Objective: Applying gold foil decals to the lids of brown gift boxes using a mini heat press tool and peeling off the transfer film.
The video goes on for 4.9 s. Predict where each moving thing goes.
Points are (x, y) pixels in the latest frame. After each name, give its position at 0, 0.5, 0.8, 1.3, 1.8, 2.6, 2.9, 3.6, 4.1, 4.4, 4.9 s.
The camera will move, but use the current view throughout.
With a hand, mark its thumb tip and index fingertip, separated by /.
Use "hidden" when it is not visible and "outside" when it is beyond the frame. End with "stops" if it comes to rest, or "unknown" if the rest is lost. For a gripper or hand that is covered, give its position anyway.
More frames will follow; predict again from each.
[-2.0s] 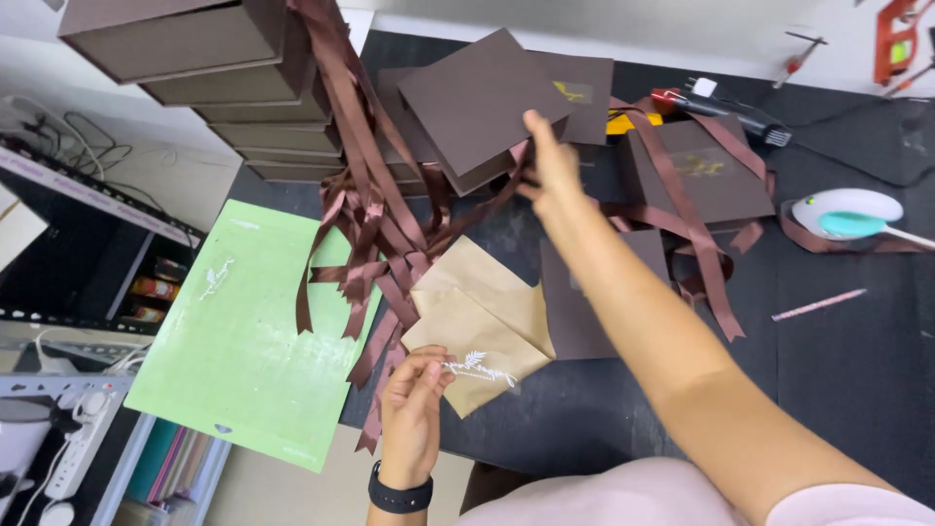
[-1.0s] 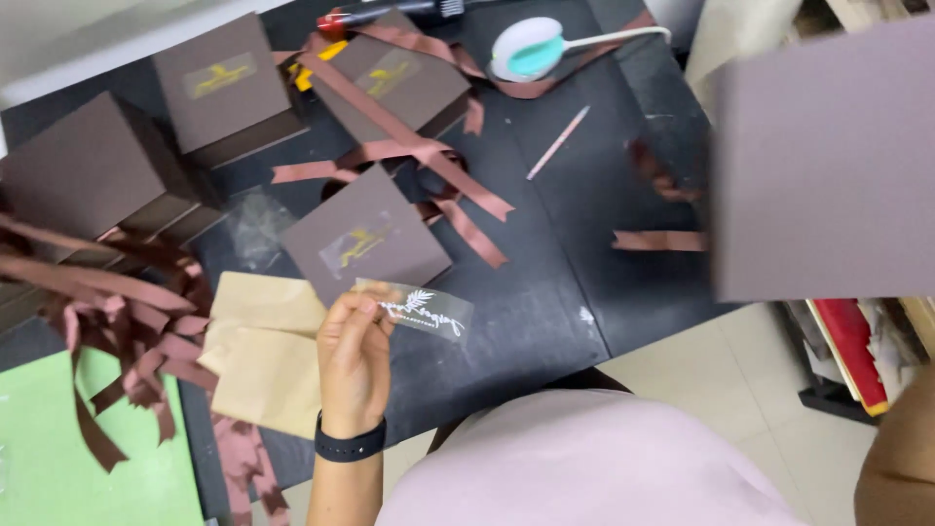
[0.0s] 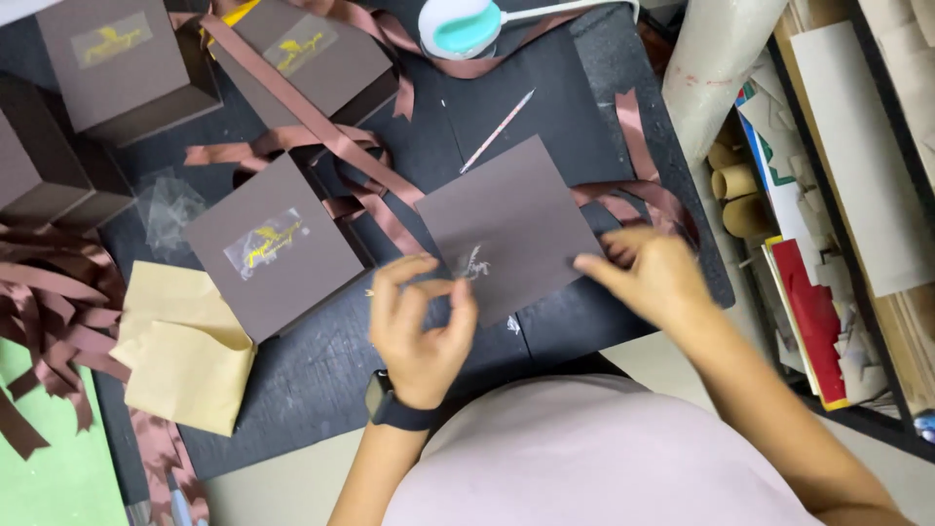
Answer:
gold foil decal on clear film: (470, 264) (334, 280) (408, 294) (455, 273) (493, 276) (484, 209) (459, 225) (380, 282) (406, 270) (468, 249) (507, 210)
left hand: (455, 276)/(452, 292) (305, 283)/(306, 300) (344, 291)/(337, 305) (467, 296)/(476, 312) (435, 257)/(442, 226) (444, 216)/(447, 208) (414, 234)/(417, 226) (334, 298)/(334, 292) (359, 288)/(360, 280) (423, 255)/(426, 248) (466, 216)/(469, 207)
right hand: (588, 257)/(609, 238) (524, 334)/(507, 255) (750, 165)/(699, 113) (480, 302)/(481, 286) (531, 268)/(525, 269) (512, 242)/(516, 210) (467, 245)/(478, 222) (419, 310)/(417, 283) (465, 259)/(452, 257) (514, 237)/(509, 239) (547, 197)/(549, 208)

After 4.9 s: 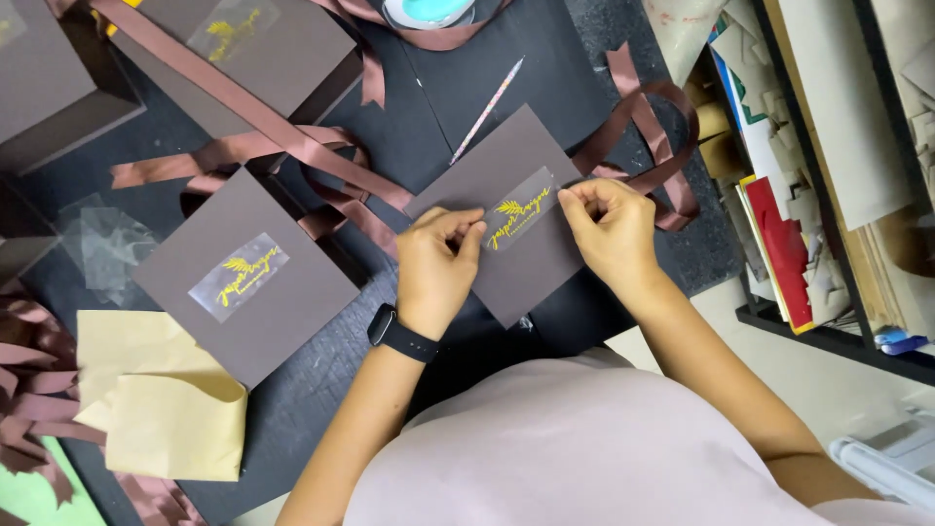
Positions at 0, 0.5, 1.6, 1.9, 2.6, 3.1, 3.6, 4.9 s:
left hand: (478, 225)/(480, 214) (477, 217)/(475, 216) (475, 221)/(472, 221) (473, 222)/(472, 222) (474, 225)/(471, 225) (476, 229)/(473, 227) (477, 231)/(474, 226) (497, 294)/(494, 242)
right hand: (563, 191)/(567, 204) (558, 190)/(562, 201) (558, 192)/(561, 199) (557, 192)/(559, 198) (557, 197)/(558, 200) (557, 200)/(559, 205) (557, 203)/(560, 211) (513, 279)/(508, 215)

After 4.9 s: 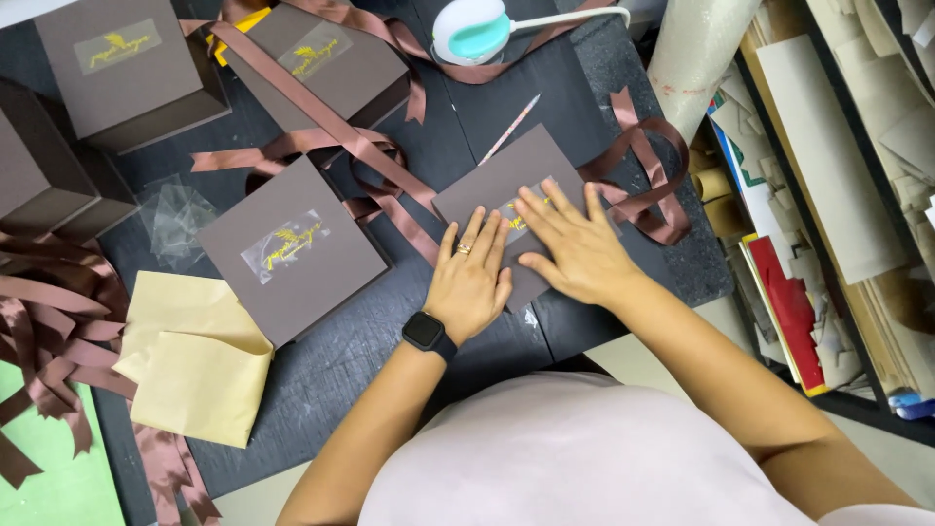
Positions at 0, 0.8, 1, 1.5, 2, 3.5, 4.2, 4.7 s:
white and teal mini heat press: (470, 31) (471, 26) (528, 29) (531, 189) (521, 207) (537, 208) (532, 192) (544, 197)
left hand: (506, 271)/(506, 224) (509, 266)/(501, 230) (507, 268)/(499, 234) (514, 272)/(481, 217) (521, 283)/(468, 209) stops
right hand: (520, 255)/(519, 201) (440, 33)/(474, 1) (495, 41)/(545, 17) (507, 196)/(542, 178) (494, 215)/(532, 197) (513, 208)/(556, 198) (509, 187)/(552, 181) (520, 197)/(562, 187)

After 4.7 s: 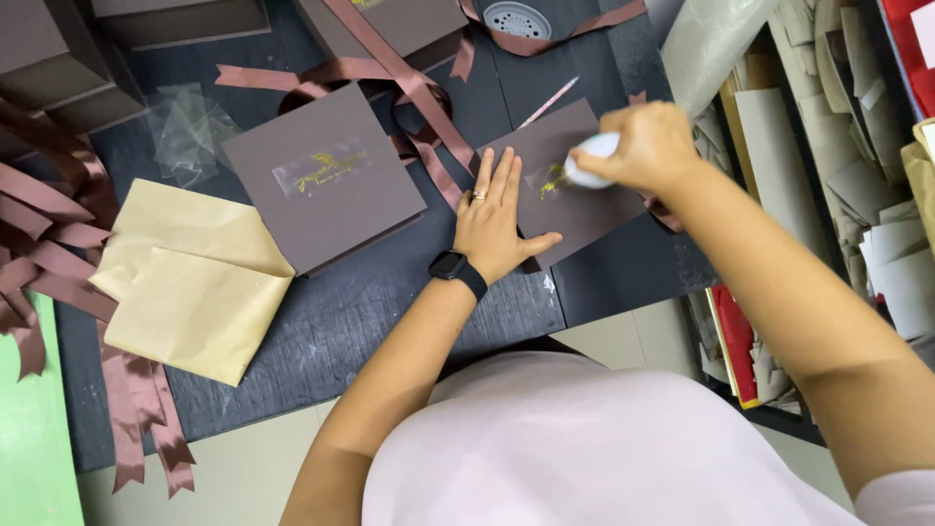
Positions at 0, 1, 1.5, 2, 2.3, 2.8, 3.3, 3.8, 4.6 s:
white and teal mini heat press: (596, 161) (607, 156) (574, 171) (573, 180) (580, 169) (577, 156) (569, 162) (579, 165) (592, 171)
right hand: (572, 158)/(613, 154) (584, 152)/(625, 151) (556, 170)/(601, 162) (551, 178)/(583, 161) (559, 167)/(605, 159) (559, 151)/(604, 149) (550, 161)/(592, 154) (558, 166)/(597, 159) (567, 157)/(606, 152)

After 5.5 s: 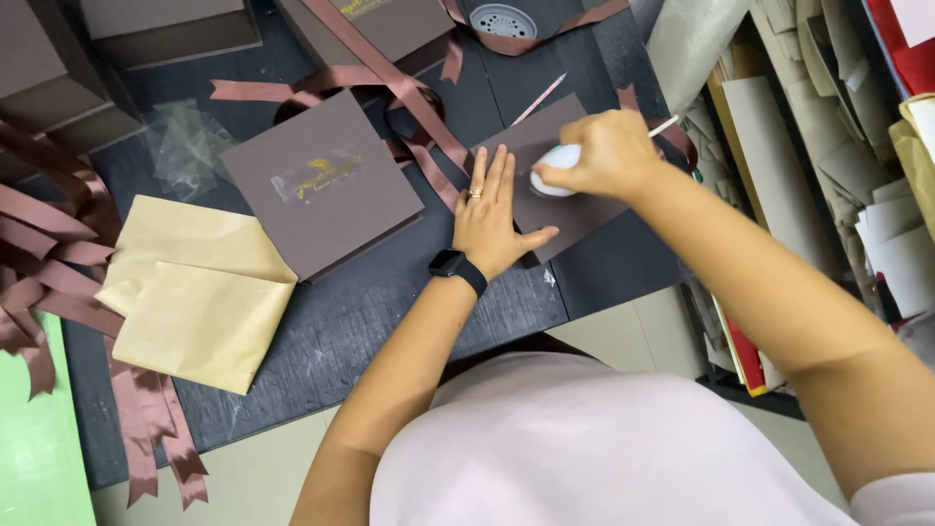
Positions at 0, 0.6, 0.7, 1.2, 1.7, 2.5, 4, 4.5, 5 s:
brown gift box with ribbon: (558, 181) (558, 181) (558, 181) (558, 181) (558, 181) (558, 181) (497, 142) (488, 102) (510, 104)
white and teal mini heat press: (560, 169) (580, 158) (594, 152) (609, 159) (580, 154) (563, 166) outside outside outside
left hand: (554, 234)/(511, 158) (554, 231)/(508, 154) (553, 230)/(507, 154) (552, 229)/(505, 152) (551, 231)/(507, 154) (553, 230)/(507, 153) (525, 191)/(474, 106) (499, 172)/(465, 92) (271, 288)/(225, 268)
right hand: (535, 167)/(574, 152) (558, 142)/(595, 138) (571, 141)/(606, 137) (591, 132)/(628, 129) (565, 134)/(601, 126) (538, 162)/(578, 156) outside outside (314, 45)/(310, 34)

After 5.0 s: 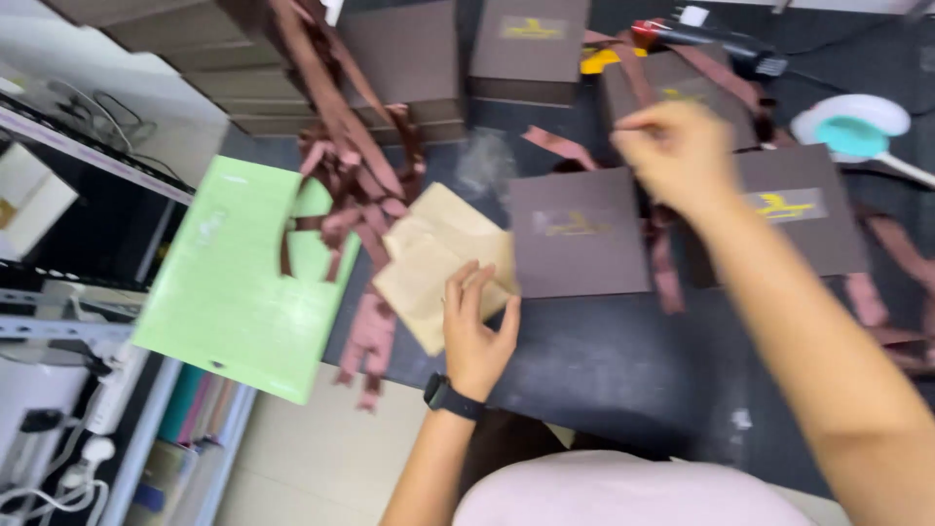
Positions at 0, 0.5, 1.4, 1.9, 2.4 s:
brown gift box with ribbon: (402, 61) (397, 87) hidden hidden (699, 365)
gold foil decal on clear film: (234, 231) (234, 231) (187, 223) (148, 252) (439, 314)
left hand: (512, 297)/(492, 268) (225, 359)/(216, 349) (188, 239)/(164, 231) (161, 269)/(152, 271) (421, 330)/(415, 322)
right hand: (629, 133)/(630, 123) (431, 84)/(457, 95) unknown

